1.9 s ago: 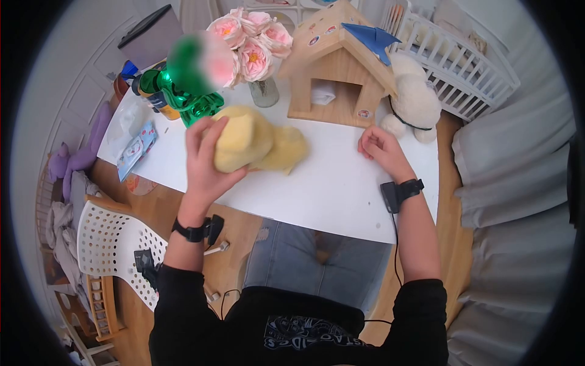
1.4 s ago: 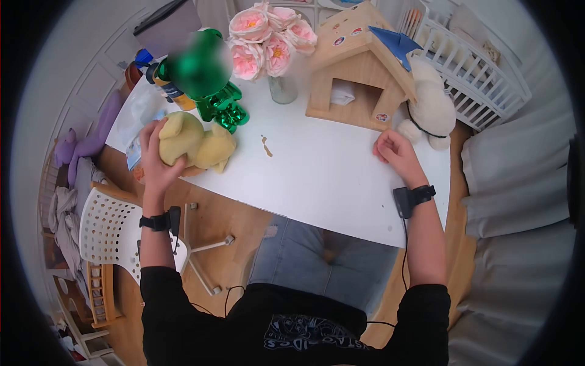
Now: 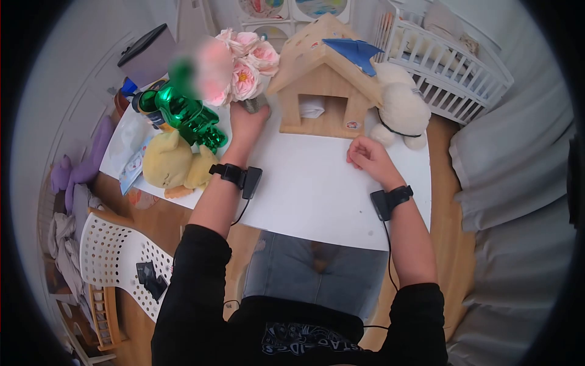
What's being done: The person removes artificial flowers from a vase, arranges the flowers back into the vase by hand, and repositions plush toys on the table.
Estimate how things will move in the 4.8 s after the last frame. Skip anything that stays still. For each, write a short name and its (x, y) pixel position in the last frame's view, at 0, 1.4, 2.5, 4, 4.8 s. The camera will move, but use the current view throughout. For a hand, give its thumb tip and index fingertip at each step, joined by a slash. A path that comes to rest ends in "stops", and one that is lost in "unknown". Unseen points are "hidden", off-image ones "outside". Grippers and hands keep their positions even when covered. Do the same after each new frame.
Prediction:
clear glass vase: (253, 104) hidden hidden (334, 175) (345, 214)
bunch of pink artificial roses: (236, 66) (327, 145) (334, 148) (447, 86) (301, 133)
left hand: (265, 105)/(242, 93) (302, 172)/(306, 152) (307, 199)/(317, 176) (326, 205)/(348, 184) (326, 238)/(357, 214)
right hand: (351, 156)/(352, 155) (351, 173)/(346, 148) (345, 158)/(344, 122) (444, 146)/(431, 78) (327, 129)/(325, 104)

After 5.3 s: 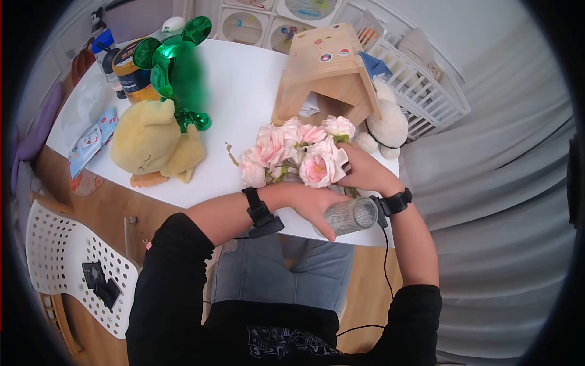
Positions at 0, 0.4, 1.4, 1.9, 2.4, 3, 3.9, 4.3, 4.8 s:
clear glass vase: (350, 217) (350, 220) (358, 219) (248, 99) (231, 105) (228, 120) stops
pale pink artificial rose: hidden hidden (355, 152) (357, 157) (356, 158) (360, 156) (364, 136) (358, 141) (359, 138)
left hand: (330, 242)/(354, 210) (329, 245)/(356, 216) (345, 246)/(364, 205) (262, 117)/(245, 84) (245, 116)/(226, 92) (237, 149)/(215, 121) (280, 204)/(278, 174) (277, 208)/(275, 185) (285, 217)/(297, 205)
right hand: (332, 181)/(328, 151) (354, 157)/(352, 140) (349, 198)/(349, 184) (350, 199)/(351, 184) (352, 194)/(355, 187) (351, 194)/(355, 187) (358, 173)/(359, 163) (349, 182)/(349, 170) (348, 162)/(346, 153)

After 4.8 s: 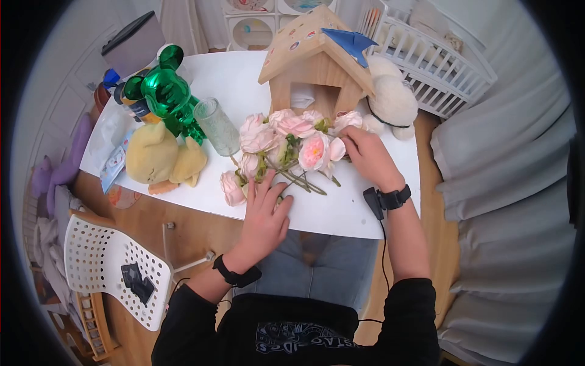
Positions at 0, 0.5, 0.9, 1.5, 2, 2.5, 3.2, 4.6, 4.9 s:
clear glass vase: (218, 127) (218, 127) (218, 127) (218, 127) (218, 127) (218, 127) (218, 127) (216, 134) (234, 136)
pink artificial rose: (294, 124) (294, 124) (294, 124) (340, 135) (353, 124) (305, 151) (309, 169) stops
left hand: (281, 212)/(290, 199) (292, 205)/(300, 180) (312, 184)/(315, 160) (304, 189)/(316, 162) (302, 180)/(301, 163) (305, 183)/(301, 170) (289, 196)/(292, 186) (230, 123)/(233, 97) (264, 149)/(282, 109)
right hand: (345, 148)/(341, 140) (336, 169)/(330, 141) (338, 150)/(343, 132) (323, 164)/(325, 143) (346, 153)/(342, 143) (336, 165)/(335, 157) (335, 163)/(336, 163) (366, 131)/(362, 133) (371, 128)/(366, 131)

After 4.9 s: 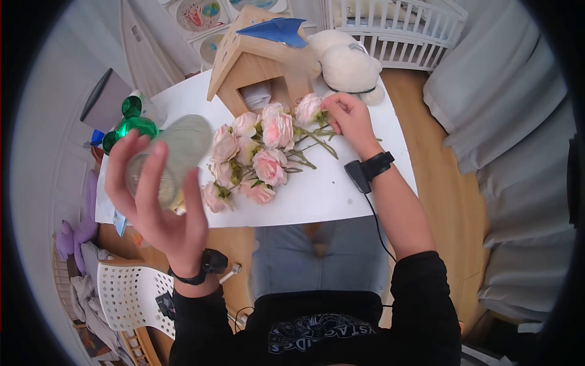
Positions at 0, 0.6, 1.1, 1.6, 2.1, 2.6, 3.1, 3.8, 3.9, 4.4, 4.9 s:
clear glass vase: (172, 160) (316, 171) (321, 168) stops
pale pink artificial rose: (310, 109) (310, 109) (310, 109) (310, 109) (310, 109) (310, 109) (310, 109) (309, 107) (313, 96) (365, 68) (376, 62)
left hand: (188, 165)/(169, 133) (331, 182)/(328, 141) (203, 96)/(212, 102) (204, 171)/(206, 168) (212, 120)/(214, 119) (223, 125)/(223, 127) (228, 131)/(225, 130) stops
right hand: (326, 103)/(322, 108) (331, 100)/(327, 106) (329, 103)/(324, 111) (325, 105)/(321, 112) (323, 108)/(319, 114) (318, 111)/(316, 117) (319, 111)/(317, 118) (327, 125)/(328, 118) (329, 119)/(329, 112) (360, 95)/(352, 90) (370, 89)/(363, 82)

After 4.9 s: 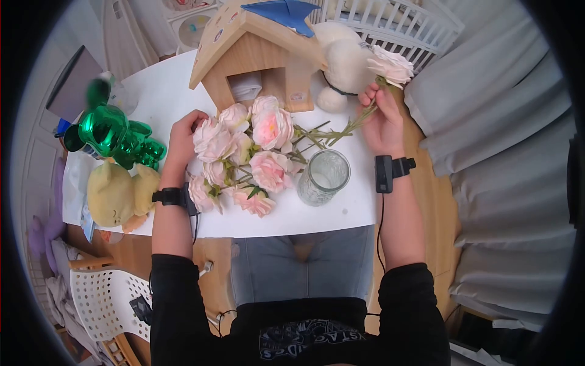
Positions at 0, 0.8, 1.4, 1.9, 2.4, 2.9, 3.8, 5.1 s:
pale pink artificial rose: (390, 68) (383, 69) (374, 65) (378, 70) (383, 80) (359, 60) (369, 63) (367, 63)
right hand: (381, 95)/(373, 87) (380, 96)/(371, 88) (359, 107)/(360, 81) (353, 111)/(353, 84) (358, 108)/(353, 91) (354, 110)/(351, 86) (355, 107)/(346, 86) (358, 111)/(348, 91)

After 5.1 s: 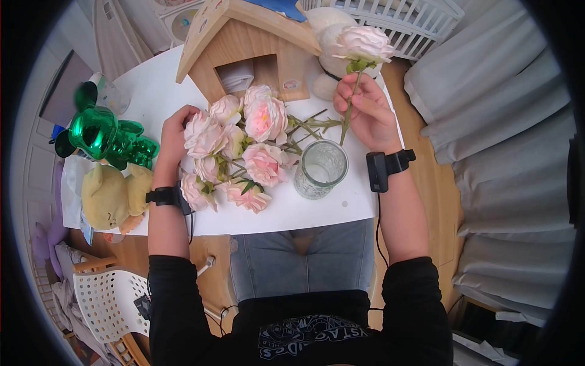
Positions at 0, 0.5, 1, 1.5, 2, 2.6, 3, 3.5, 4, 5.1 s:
pale pink artificial rose: (364, 47) (372, 55) (378, 58) (384, 64) (386, 66) (386, 67) (385, 68) (384, 69) (387, 70) (389, 75)
right hand: (355, 98)/(345, 77) (353, 93)/(343, 79) (362, 95)/(351, 79) (366, 95)/(349, 78) (366, 97)/(348, 80) (362, 96)/(369, 107) (362, 96)/(371, 109) (362, 97)/(348, 85) stops

